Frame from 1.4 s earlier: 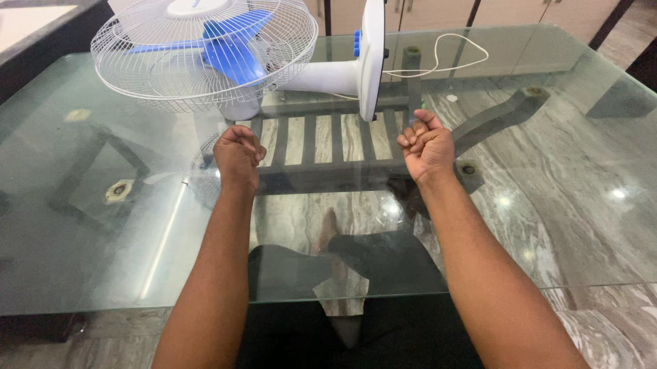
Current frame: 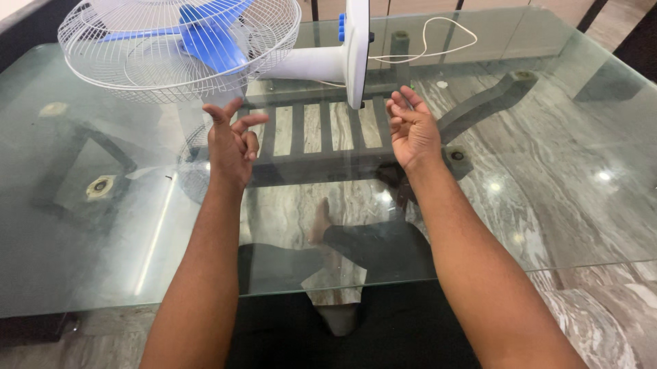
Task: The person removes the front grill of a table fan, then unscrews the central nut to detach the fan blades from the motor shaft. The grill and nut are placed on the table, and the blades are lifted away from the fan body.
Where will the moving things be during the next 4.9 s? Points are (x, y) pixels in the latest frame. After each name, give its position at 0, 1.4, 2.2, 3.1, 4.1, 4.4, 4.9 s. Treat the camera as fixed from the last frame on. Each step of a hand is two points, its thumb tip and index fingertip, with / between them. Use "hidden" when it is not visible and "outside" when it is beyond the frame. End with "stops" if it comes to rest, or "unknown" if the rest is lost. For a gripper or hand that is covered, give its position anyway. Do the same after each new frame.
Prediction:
left hand: (202, 110)/(240, 101) (166, 127)/(196, 123) (251, 115)/(253, 120) (208, 111)/(195, 103) (132, 72)/(85, 53) (136, 77)/(88, 58) (133, 76)/(82, 57)
right hand: (396, 110)/(404, 90) (389, 110)/(387, 97) (384, 112)/(377, 102) (379, 105)/(358, 122) (286, 42)/(284, 51) outside (268, 9)/(292, 2)

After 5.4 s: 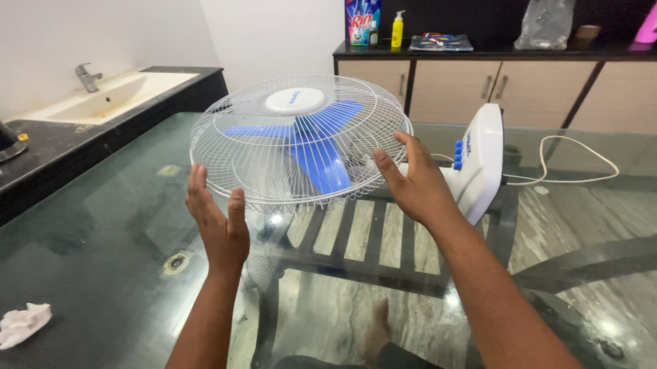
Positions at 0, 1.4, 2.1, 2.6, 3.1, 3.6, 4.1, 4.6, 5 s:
white wire front grill: (298, 118) (298, 120) (300, 121) (299, 119) (296, 115) (274, 83) (235, 79) (150, 54) outside
left hand: (238, 190)/(203, 166) (239, 193)/(195, 165) (241, 194)/(192, 162) (242, 197)/(189, 162) (243, 204)/(184, 168) (222, 198)/(162, 160) (174, 206)/(124, 171) (153, 193)/(135, 182) (155, 197)/(163, 183)
right hand: (376, 152)/(399, 134) (367, 177)/(396, 142) (363, 177)/(394, 146) (365, 179)/(392, 145) (369, 176)/(393, 134) (351, 170)/(380, 120) (327, 172)/(352, 116) (241, 205)/(287, 131) outside

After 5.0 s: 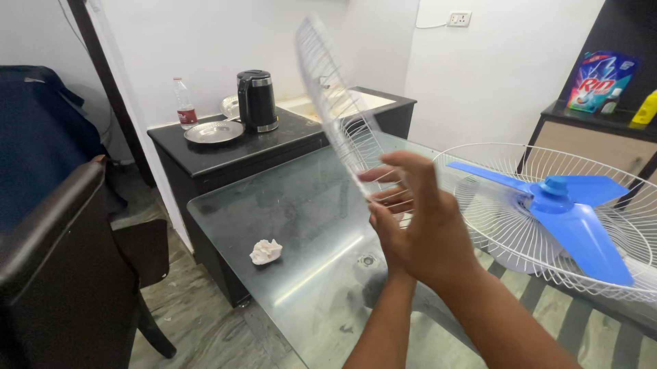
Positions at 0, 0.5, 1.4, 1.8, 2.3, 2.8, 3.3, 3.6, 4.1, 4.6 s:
white wire front grill: (344, 118) (306, 163) (348, 194) stops
white table fan body: (595, 241) (595, 241) (595, 241) (595, 241) (595, 241) (489, 208) (608, 314) (627, 340) (636, 350) (636, 350)
blue central nut: (555, 187) (555, 187) (555, 187) (555, 187) (555, 187) (555, 187) (555, 187) (555, 187) (563, 232) (571, 283)
left hand: (389, 212)/(390, 201) (346, 213)/(366, 198) (360, 223)/(387, 210) (355, 197)/(389, 202) (344, 177)/(364, 180) (361, 189)/(375, 191) outside/(467, 332) outside (623, 324)/(649, 306) (553, 288)/(594, 278)
right hand: (370, 204)/(393, 160) (304, 217)/(261, 181) (308, 225)/(295, 205) (307, 243)/(299, 223) (623, 231)/outside (635, 251)/outside outside outside outside outside

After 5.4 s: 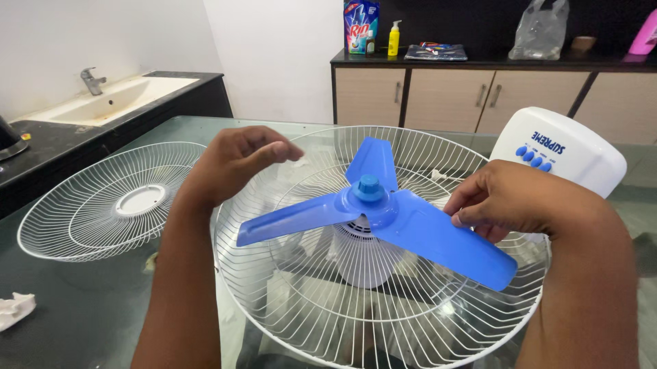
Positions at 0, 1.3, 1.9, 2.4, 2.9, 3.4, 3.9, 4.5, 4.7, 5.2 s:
white table fan body: (423, 219) (434, 218) (437, 202) (437, 201) (433, 197) stops
blue three-blade propeller: (370, 203) (389, 200) (380, 199) (376, 192) stops
blue central nut: (369, 187) (388, 184) (377, 192) (374, 186) (376, 185) (377, 190) stops
left hand: (285, 149)/(292, 152) (325, 223)/(325, 181) (312, 211)/(334, 171) (319, 187)/(338, 150) (363, 220)/(361, 183) (364, 224)/(367, 188) stops
right hand: (458, 222)/(449, 220) (394, 195)/(379, 178) (374, 212)/(374, 182) (371, 205)/(375, 174) (376, 215)/(378, 174) (376, 223)/(379, 176) (381, 223)/(380, 179) (380, 223)/(387, 189) (376, 222)/(393, 175) (375, 221)/(395, 182)

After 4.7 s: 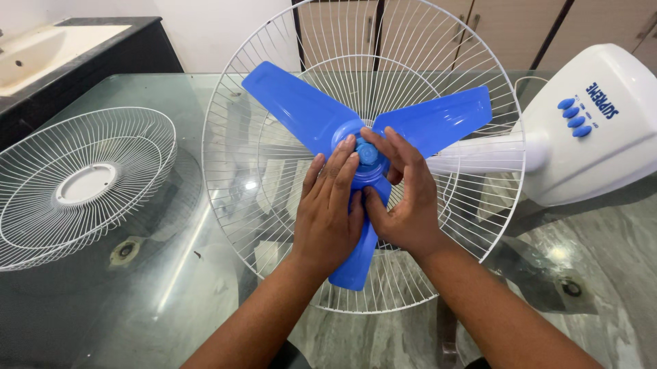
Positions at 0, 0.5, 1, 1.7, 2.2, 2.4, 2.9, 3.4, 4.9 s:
left hand: (356, 192)/(355, 154) (355, 191)/(355, 150) (354, 189)/(354, 145) (355, 189)/(350, 148) (351, 189)/(343, 143) (353, 190)/(344, 146) (353, 189)/(348, 145) (356, 194)/(343, 145) (358, 203)/(356, 157)
right hand: (367, 188)/(388, 133) (365, 187)/(391, 142) (365, 188)/(396, 142) (374, 183)/(401, 127) (371, 182)/(392, 141) (370, 184)/(392, 140) (370, 186)/(392, 128) (378, 179)/(408, 129) (377, 192)/(390, 151)

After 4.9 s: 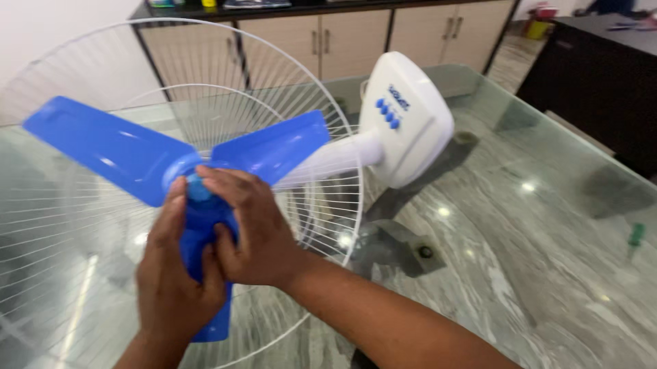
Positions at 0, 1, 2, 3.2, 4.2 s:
left hand: (204, 243)/(177, 197) (199, 239)/(168, 191) stops
right hand: (222, 225)/(210, 183) (213, 220)/(203, 179) (211, 224)/(199, 164) (214, 221)/(202, 166) (212, 218)/(199, 178)

